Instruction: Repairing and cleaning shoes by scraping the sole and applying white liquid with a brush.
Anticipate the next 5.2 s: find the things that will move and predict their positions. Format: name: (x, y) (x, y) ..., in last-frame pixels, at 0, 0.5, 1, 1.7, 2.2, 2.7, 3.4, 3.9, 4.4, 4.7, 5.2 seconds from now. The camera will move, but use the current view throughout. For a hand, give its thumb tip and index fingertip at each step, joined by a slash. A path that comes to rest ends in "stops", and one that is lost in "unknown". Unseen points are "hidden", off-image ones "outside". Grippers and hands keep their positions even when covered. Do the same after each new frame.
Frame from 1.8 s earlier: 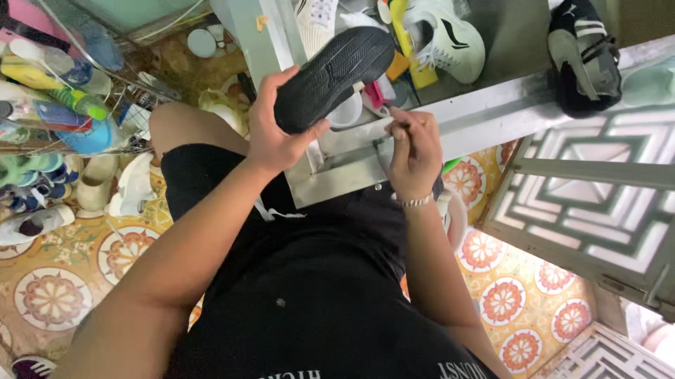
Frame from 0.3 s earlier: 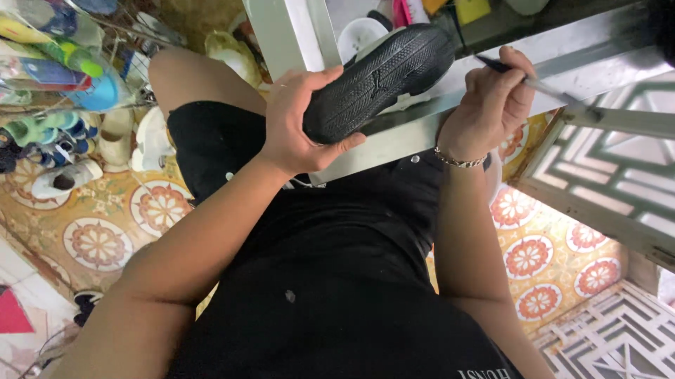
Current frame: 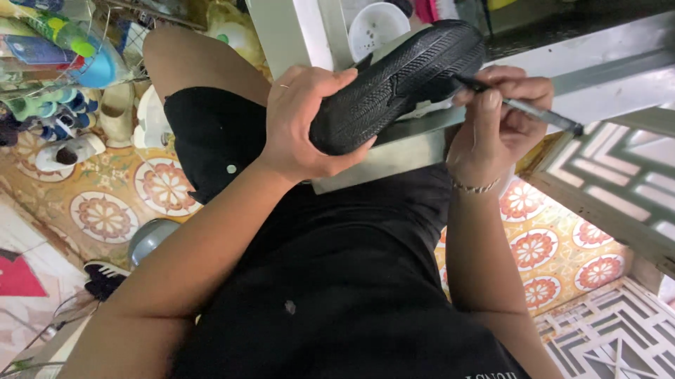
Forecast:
black and grey sneaker: (397, 84) (395, 77) (397, 86) (414, 79) stops
black ballpoint pen: (517, 104) (454, 102) (419, 150) (459, 128) (470, 116) (471, 114) (442, 140) (498, 136) (476, 145) (457, 148) (438, 168)
left hand: (368, 135)/(350, 77) (366, 133)/(352, 73) (364, 148)/(353, 83) (380, 131)/(369, 75) (381, 134)/(376, 75) (380, 134)/(375, 75) (388, 135)/(370, 74) (381, 136)/(368, 79) (384, 128)/(370, 74) (384, 128)/(366, 75) (386, 138)/(370, 73)
right hand: (489, 93)/(510, 87) (420, 91)/(443, 95) (392, 100)/(406, 113) (434, 111)/(456, 114) (431, 97)/(457, 99) (452, 100)/(464, 102) (400, 119)/(428, 122) (493, 119)/(502, 123) (456, 124)/(474, 130) (426, 134)/(450, 137) (404, 152)/(429, 151)

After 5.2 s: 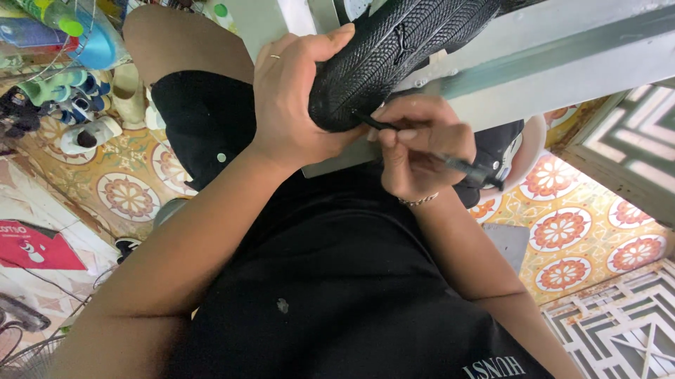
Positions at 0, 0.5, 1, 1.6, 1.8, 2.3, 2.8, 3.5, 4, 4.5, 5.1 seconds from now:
black and grey sneaker: (401, 44) (399, 44) (395, 41) (395, 58) (400, 79) (402, 78) (404, 73) stops
black ballpoint pen: (428, 149) (422, 157) (393, 172) (580, 112) (575, 116) (576, 100) (542, 109) (527, 107) (530, 100) (527, 100) (558, 72)
left hand: (374, 117)/(344, 38) (375, 106)/(343, 39) (375, 99)/(337, 40) (363, 125)/(329, 53) (361, 143)/(335, 69) (359, 127)/(337, 71) (360, 125)/(335, 69) (362, 125)/(341, 69) (362, 125)/(343, 67) stops
right hand: (389, 131)/(417, 130) (386, 139)/(418, 140) (364, 131)/(372, 143) (580, 93)/(582, 98) (570, 90)/(589, 98) (556, 71)/(565, 86) (515, 87)/(539, 94) (478, 85)/(504, 90) (488, 80)/(510, 91) (482, 79)/(509, 89) (539, 50)/(544, 63)

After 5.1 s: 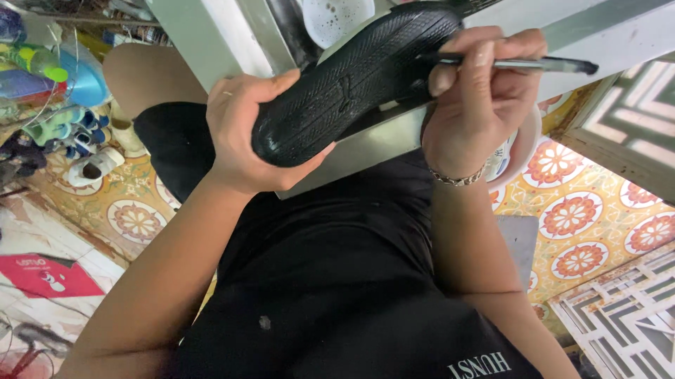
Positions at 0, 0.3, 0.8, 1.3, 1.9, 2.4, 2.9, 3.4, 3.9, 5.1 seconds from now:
black ballpoint pen: (506, 63) (477, 102) (441, 126) (448, 106) (406, 113) (396, 108) (402, 118) (400, 102) (407, 112) (408, 122)
left hand: (324, 138)/(292, 84) (328, 137)/(292, 73) (327, 138)/(292, 74) (324, 136)/(289, 76) stops
right hand: (483, 44)/(492, 55) (444, 80)/(468, 83) (393, 108)/(421, 110) (414, 91)/(439, 90) (358, 103)/(392, 97) (351, 101)/(376, 95) (351, 108)/(377, 103) (357, 95)/(383, 89) (360, 94)/(388, 95) (348, 113)/(377, 112)

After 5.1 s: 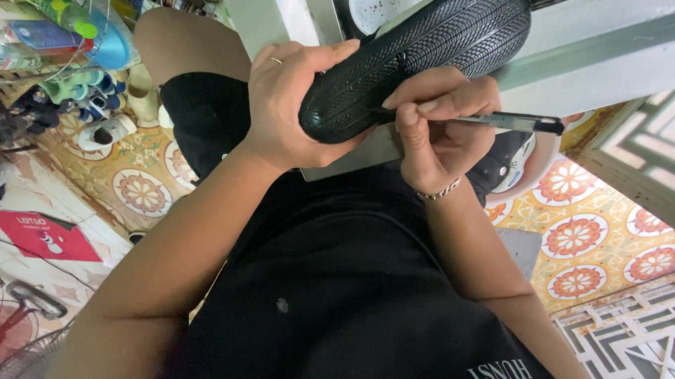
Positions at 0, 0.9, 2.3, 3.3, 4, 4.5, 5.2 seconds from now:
black and grey sneaker: (413, 61) (410, 59) (394, 65) (385, 63) (385, 66) (391, 64) (396, 60)
black ballpoint pen: (468, 118) (454, 121) (438, 118) (423, 117) (434, 119) (425, 115) (440, 126)
left hand: (371, 123)/(350, 50) (364, 122)/(345, 51) (356, 129)/(334, 56) (357, 126)/(333, 50) (359, 128)/(331, 49) (360, 124)/(329, 51) (358, 120)/(334, 49)
right hand: (405, 101)/(436, 104) (388, 106)/(421, 107) (383, 114)/(417, 110) (372, 105)/(404, 99) (386, 109)/(419, 108) (373, 112)/(408, 104) (390, 116)/(421, 113)

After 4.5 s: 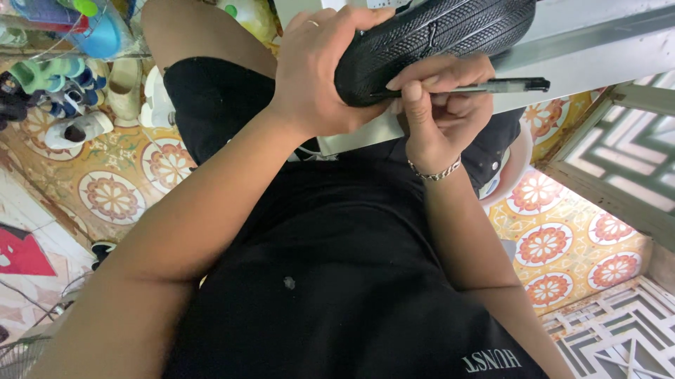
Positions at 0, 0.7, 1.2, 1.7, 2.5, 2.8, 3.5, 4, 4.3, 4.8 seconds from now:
black and grey sneaker: (435, 40) (437, 38) (436, 36) (447, 34) (447, 30) (447, 26) (443, 32) (445, 33) (447, 34) (451, 32)
black ballpoint pen: (460, 88) (473, 99) (449, 111) (538, 93) (482, 91) (481, 80) (505, 72) (496, 73) (494, 87) (537, 66)
left hand: (395, 99)/(384, 23) (391, 97)/(385, 23) (395, 101)/(384, 23) (399, 92)/(400, 13) (393, 94)/(398, 13) (391, 95)/(399, 12) (386, 93)/(397, 15) (388, 97)/(397, 16) (391, 95)/(397, 15) (399, 87)/(393, 20)
right hand: (413, 85)/(443, 80) (427, 90)/(454, 89) (401, 100)/(428, 96) (521, 65)/(538, 75) (441, 61)/(471, 64) (440, 51)/(464, 58) (472, 45)/(496, 54) (459, 38)/(484, 49) (458, 43)/(484, 53) (514, 40)/(531, 50)

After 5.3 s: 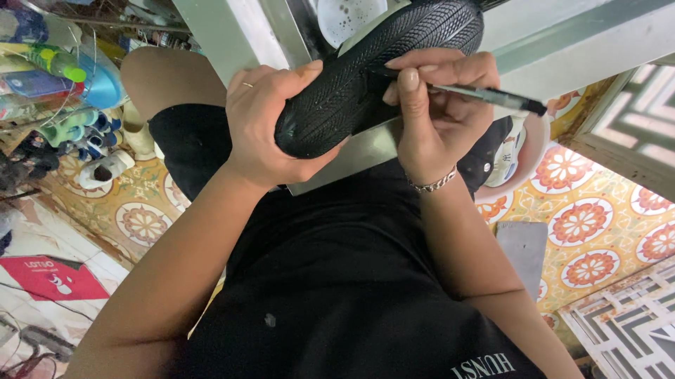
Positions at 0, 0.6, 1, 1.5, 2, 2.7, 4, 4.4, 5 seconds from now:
black and grey sneaker: (378, 76) (377, 74) (377, 73) (379, 71) (381, 70) (382, 70) (377, 70) (379, 72) (401, 26)
black ballpoint pen: (460, 89) (494, 68) (475, 83) (495, 74) (507, 79) (506, 93) (526, 91) (517, 101) (477, 98)
left hand: (339, 133)/(315, 71) (340, 131)/(316, 72) (340, 133)/(316, 72) (340, 132)/(318, 72) (342, 132)/(317, 70) (344, 133)/(317, 71) (341, 133)/(313, 70) (339, 135)/(308, 74) (354, 160)/(404, 156)
right hand: (410, 72)/(437, 77) (452, 52)/(471, 58) (421, 64)/(448, 73) (460, 54)/(479, 64) (464, 53)/(486, 65) (468, 69)/(494, 74) (488, 72)/(514, 78) (471, 74)/(499, 84) (466, 67)/(447, 21)

